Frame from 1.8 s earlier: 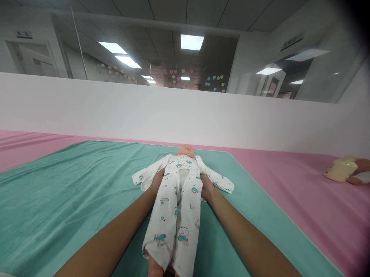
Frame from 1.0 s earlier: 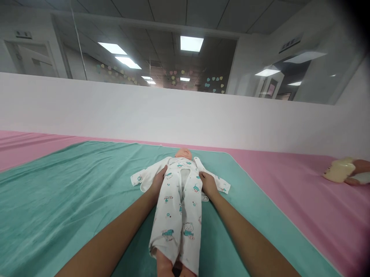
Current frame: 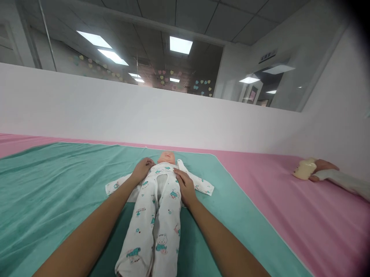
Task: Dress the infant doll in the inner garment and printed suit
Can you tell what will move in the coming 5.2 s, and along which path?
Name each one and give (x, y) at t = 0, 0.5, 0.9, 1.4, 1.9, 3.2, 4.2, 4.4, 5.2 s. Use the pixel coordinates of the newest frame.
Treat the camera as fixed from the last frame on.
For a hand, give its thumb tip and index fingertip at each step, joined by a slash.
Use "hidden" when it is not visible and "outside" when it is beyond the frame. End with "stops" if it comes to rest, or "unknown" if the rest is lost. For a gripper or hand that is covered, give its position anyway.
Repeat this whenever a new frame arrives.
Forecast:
white printed baby trousers: (157, 212) (156, 215) (160, 214) (158, 218) (155, 221) (158, 228) (158, 225) (158, 228) (162, 230)
left hand: (156, 165)/(155, 166) (153, 173)/(156, 169) (143, 256)/(151, 231) (122, 274)/(134, 261) outside outside outside outside outside/(100, 273)
right hand: (179, 176)/(173, 171) (172, 180)/(167, 176) (161, 225)/(153, 214) outside outside outside outside outside (194, 236)/(187, 237)

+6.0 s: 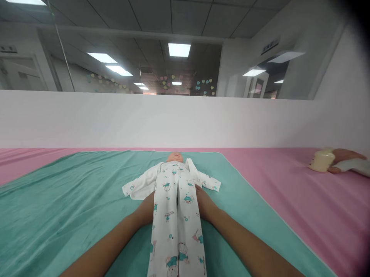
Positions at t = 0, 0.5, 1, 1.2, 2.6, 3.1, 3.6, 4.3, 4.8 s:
white printed baby shirt: (175, 172) (174, 176) (173, 177) (173, 178) (171, 178) (163, 179) (168, 182) (170, 184) (175, 184)
right hand: (186, 201)/(178, 196) (192, 216)/(189, 222) (198, 219)/(208, 222) (199, 211)/(208, 215) (215, 165)/(210, 169) (165, 204)/(160, 204) (179, 213)/(167, 208) (189, 210)/(186, 211) (191, 202)/(189, 206)

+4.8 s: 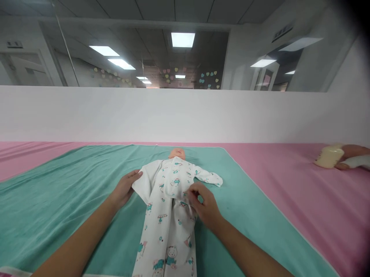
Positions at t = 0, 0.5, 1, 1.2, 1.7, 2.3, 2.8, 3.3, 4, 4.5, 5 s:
left hand: (144, 173)/(147, 174) (180, 193)/(185, 197) (174, 197)/(180, 199) (176, 200)/(180, 195) (166, 187)/(168, 189) (174, 200)/(176, 200) (177, 202)/(178, 205) (177, 200)/(177, 206) (177, 200)/(172, 209) (162, 178)/(166, 178) (164, 181)/(169, 181)
right hand: (190, 193)/(189, 197) (192, 188)/(189, 183) (166, 160)/(172, 161) (165, 162)/(169, 163) (178, 155)/(179, 159) (181, 155)/(182, 159) (181, 158)/(183, 162) (183, 161)/(182, 155) (167, 182)/(167, 169) (180, 185)/(177, 175) (180, 193)/(174, 182)

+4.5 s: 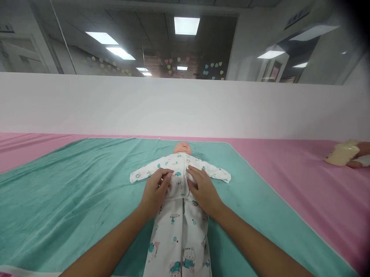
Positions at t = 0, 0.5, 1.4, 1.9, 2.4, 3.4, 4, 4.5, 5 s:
left hand: (170, 174)/(174, 174) (173, 177)/(177, 177) (187, 174)/(186, 175) (185, 173)/(184, 175) (183, 169)/(183, 172) (185, 174)/(184, 171) (182, 171)/(185, 171) stops
right hand: (188, 182)/(184, 170) (189, 190)/(182, 178) (196, 172)/(195, 166) (209, 163)/(205, 163) (190, 177)/(185, 174) (184, 187)/(181, 191) (189, 181)/(181, 172) stops

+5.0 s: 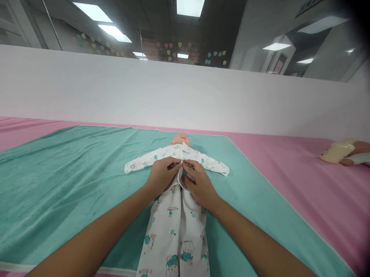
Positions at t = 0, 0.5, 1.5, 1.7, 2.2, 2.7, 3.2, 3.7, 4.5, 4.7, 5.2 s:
left hand: (180, 164)/(184, 163) (177, 165)/(179, 158) (179, 163)/(180, 160) (176, 162)/(179, 157) (180, 150)/(180, 156) (183, 155)/(179, 156) (183, 151)/(182, 154) (182, 151)/(181, 154) (183, 152)/(181, 153) (181, 152)/(180, 153) (186, 152)/(182, 154)
right hand: (187, 176)/(178, 164) (186, 176)/(177, 164) (190, 176)/(181, 164) (189, 176)/(183, 160) (181, 150)/(183, 160) (187, 151)/(186, 157) (189, 151)/(187, 159) (186, 153)/(186, 154) (185, 155)/(184, 152) (187, 152)/(183, 152) (183, 156)/(184, 152)

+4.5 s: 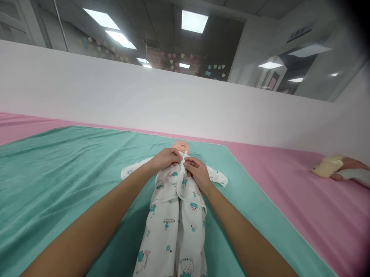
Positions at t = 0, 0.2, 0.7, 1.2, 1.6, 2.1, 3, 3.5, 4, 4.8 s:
left hand: (183, 160)/(181, 161) (182, 160)/(181, 161) (186, 161)/(182, 162) (180, 163)/(182, 158) (180, 163)/(182, 157) (179, 162)/(183, 155) (178, 158)/(185, 150) (176, 158)/(181, 149) (174, 158)/(179, 147) (175, 157)/(182, 155)
right hand: (186, 163)/(184, 160) (188, 161)/(183, 160) (183, 164)/(184, 160) (183, 166)/(182, 160) (183, 165)/(186, 161) (184, 163)/(184, 162) (185, 161)/(186, 164) (180, 151)/(184, 157) (179, 151)/(182, 156) (183, 152)/(182, 155)

